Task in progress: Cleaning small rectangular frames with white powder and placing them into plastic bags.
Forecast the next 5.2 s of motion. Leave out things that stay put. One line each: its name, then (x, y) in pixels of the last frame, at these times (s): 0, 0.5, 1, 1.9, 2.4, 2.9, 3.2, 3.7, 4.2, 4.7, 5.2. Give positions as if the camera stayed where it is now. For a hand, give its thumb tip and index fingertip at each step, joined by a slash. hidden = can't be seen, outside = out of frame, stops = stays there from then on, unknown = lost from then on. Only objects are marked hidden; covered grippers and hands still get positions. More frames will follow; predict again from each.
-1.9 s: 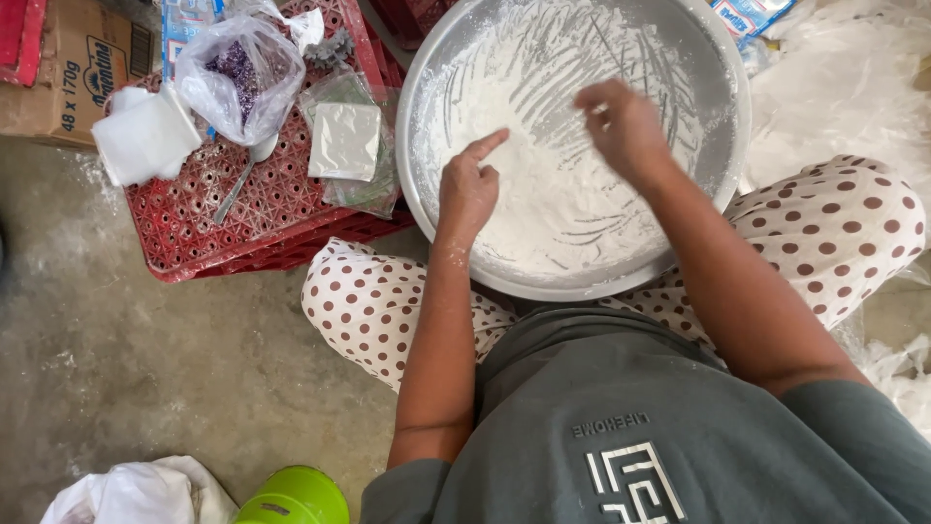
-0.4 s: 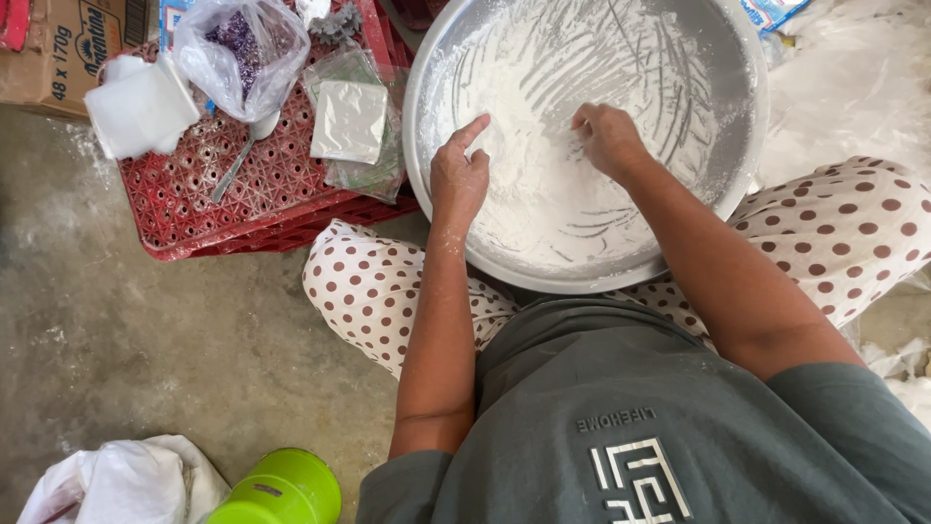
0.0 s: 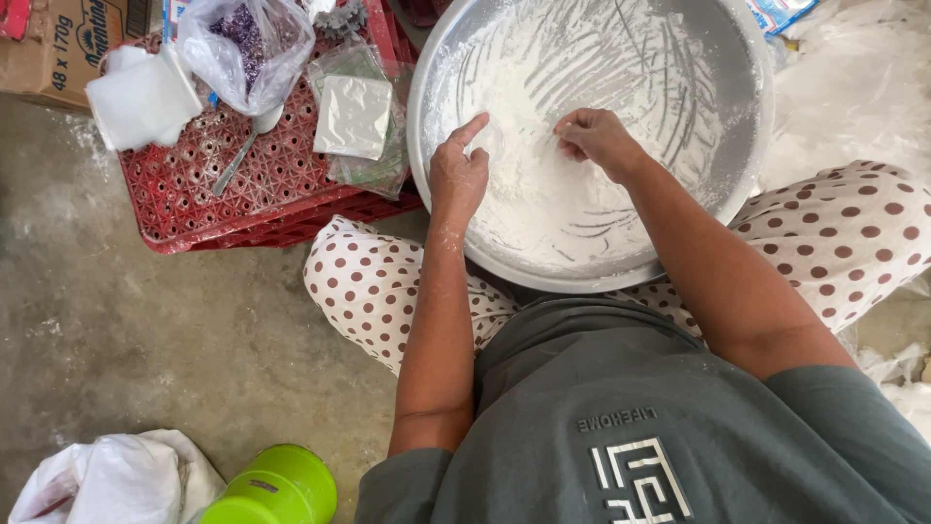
small plastic spoon: (556, 140) (542, 139) (592, 99) (570, 81) (537, 136) (582, 91) (567, 89) (607, 73) (594, 90) hidden hidden
small clear plastic bag: (490, 138) (482, 137) (511, 144) (510, 137) (483, 142) (499, 141) (540, 133) (522, 139) (532, 136) (529, 130) (543, 109)
left hand: (474, 157)/(485, 115) (470, 158)/(479, 114) (500, 174)/(512, 120) (512, 167)/(506, 113) (488, 165)/(474, 117) (501, 169)/(491, 115) (538, 165)/(534, 111) (527, 165)/(521, 112) (515, 143)/(520, 105) (522, 139)/(502, 104) (542, 135)/(539, 123)
right hand: (563, 130)/(556, 134) (548, 131)/(544, 137) (597, 103)/(588, 106) (586, 73)/(571, 75) (541, 131)/(537, 135) (586, 92)/(578, 97) (575, 85)/(564, 87) (628, 70)/(627, 69) (548, 123)/(552, 118) (551, 106)/(544, 102) (565, 74)/(566, 72)

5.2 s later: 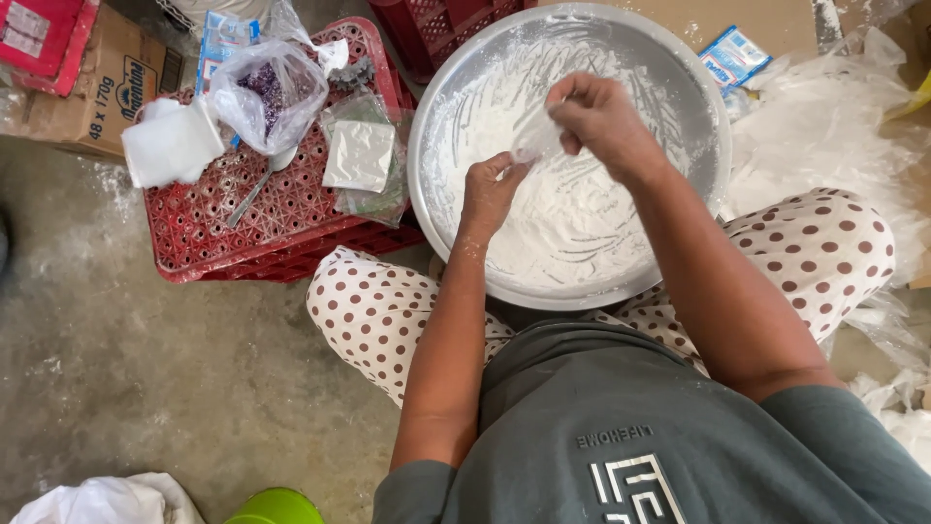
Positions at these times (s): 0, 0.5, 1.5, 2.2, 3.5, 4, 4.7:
small clear plastic bag: (532, 141) (531, 149) (545, 136) (550, 166) (539, 108) (562, 107) (571, 101)
left hand: (532, 163)/(530, 155) (530, 175)/(533, 170) (528, 164)/(544, 173) (544, 159)/(557, 175) (481, 153)/(497, 125) (477, 164)/(480, 140) (570, 135)/(562, 107)
right hand: (551, 111)/(551, 109) (533, 121)/(534, 129) (599, 12)/(584, 23) (529, 131)/(521, 100) (550, 63)/(525, 75) (553, 85)/(555, 90) (576, 84)/(570, 93)

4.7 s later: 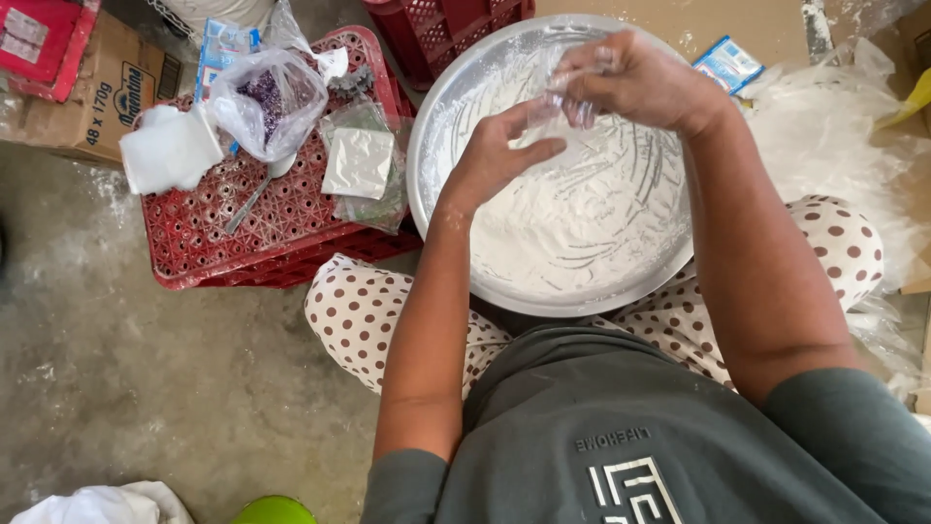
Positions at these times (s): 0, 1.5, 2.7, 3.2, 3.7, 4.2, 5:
small clear plastic bag: (561, 108) (511, 105) (555, 115) (534, 135) (555, 165) (807, 109) (923, 342)
left hand: (560, 141)/(553, 114) (469, 66)/(501, 55) (556, 173)/(570, 158) (533, 170)/(553, 180) (545, 183)/(571, 186) (553, 166)/(555, 138) (478, 203)/(480, 190)
right hand: (566, 91)/(560, 100) (568, 113)/(571, 117) (530, 93)/(520, 84) (590, 96)/(571, 44) (660, 58)/(667, 9) (911, 78)/(886, 93) outside

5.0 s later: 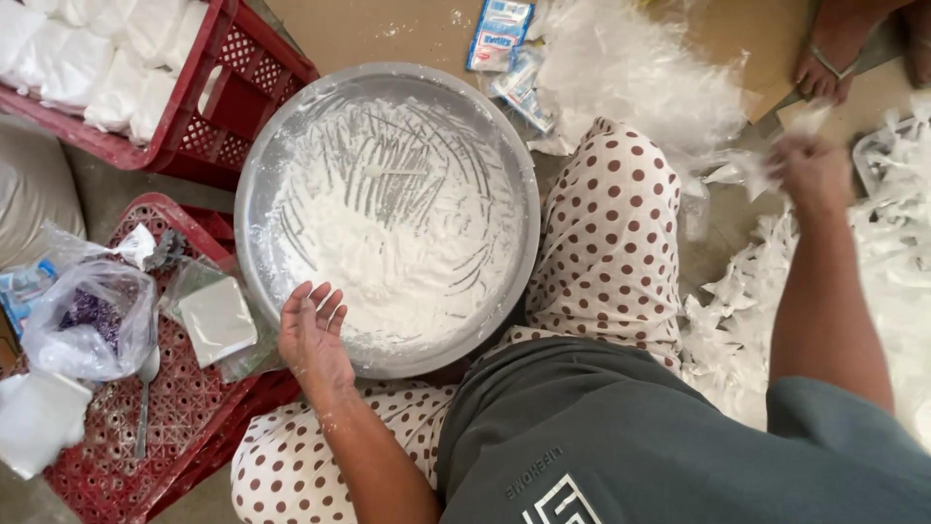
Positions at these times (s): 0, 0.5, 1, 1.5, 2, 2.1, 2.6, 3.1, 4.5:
small clear plastic bag: hidden hidden hidden hidden hidden hidden hidden (222, 314) (202, 337)
left hand: (309, 301)/(305, 287) (271, 317)/(268, 300) (199, 332)/(179, 338) (226, 317)/(226, 320) (195, 333)/(194, 334) (194, 335)/(193, 329) (207, 330)/(202, 333) (243, 298)/(237, 314) (212, 355)/(213, 354)

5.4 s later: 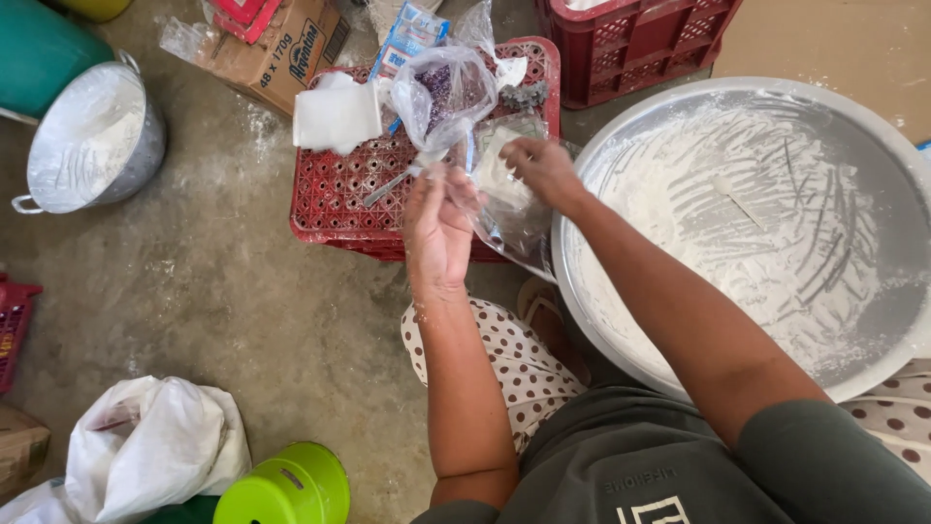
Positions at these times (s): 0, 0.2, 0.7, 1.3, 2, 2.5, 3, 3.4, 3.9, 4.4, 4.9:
small clear plastic bag: (498, 215) (546, 213) (702, 206) (689, 243) (756, 268) (827, 249) (814, 240) (761, 213) (732, 194) (722, 226) (725, 248)
left hand: (428, 169)/(439, 170) (509, 166)/(522, 173) (681, 160)/(684, 171) (709, 187)/(708, 225) (738, 221)/(745, 231) (846, 249)/(824, 256) (807, 243)/(799, 241) (750, 215)/(743, 215) (690, 204)/(671, 200) (703, 209)/(684, 208) (720, 245)/(702, 237)
right hand: (509, 150)/(502, 159) (606, 108)/(560, 138) (749, 187)/(745, 181) (680, 243)/(695, 239) (786, 221)/(787, 248) (825, 201)/(827, 224) (825, 187)/(821, 212) (797, 200)/(804, 194) (766, 214)/(767, 223) (740, 221)/(753, 224) (766, 219)/(770, 227)

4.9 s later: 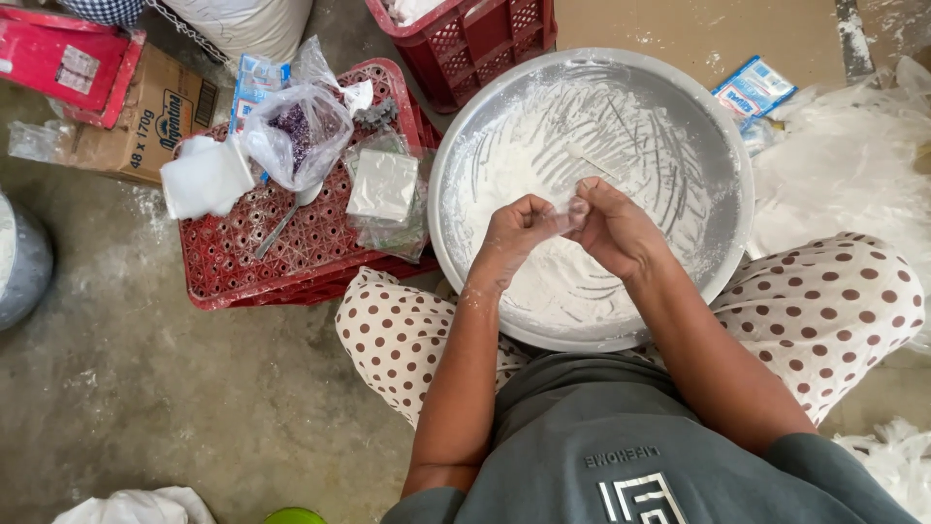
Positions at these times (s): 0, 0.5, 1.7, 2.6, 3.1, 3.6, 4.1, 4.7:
small plastic spoon: (589, 162) (589, 162) (589, 162) (594, 172) (568, 162) (553, 163) (538, 180) (548, 200)
small clear plastic bag: (564, 217) (562, 218) (568, 194) (505, 191) (482, 191) (474, 193) (476, 191) (487, 192)
left hand: (562, 215)/(548, 212) (549, 213)/(540, 206) (542, 226)/(569, 201) (488, 209)/(505, 179) (462, 206)/(477, 174) (459, 207)/(473, 178) (459, 203)/(472, 175) (471, 203)/(482, 175)
right hand: (582, 183)/(587, 189) (578, 197)/(584, 201) (586, 227)/(574, 204) (609, 179)/(611, 174) (580, 176)/(582, 168) (574, 162)/(566, 161) (551, 184)/(544, 180) (552, 207)/(549, 203)

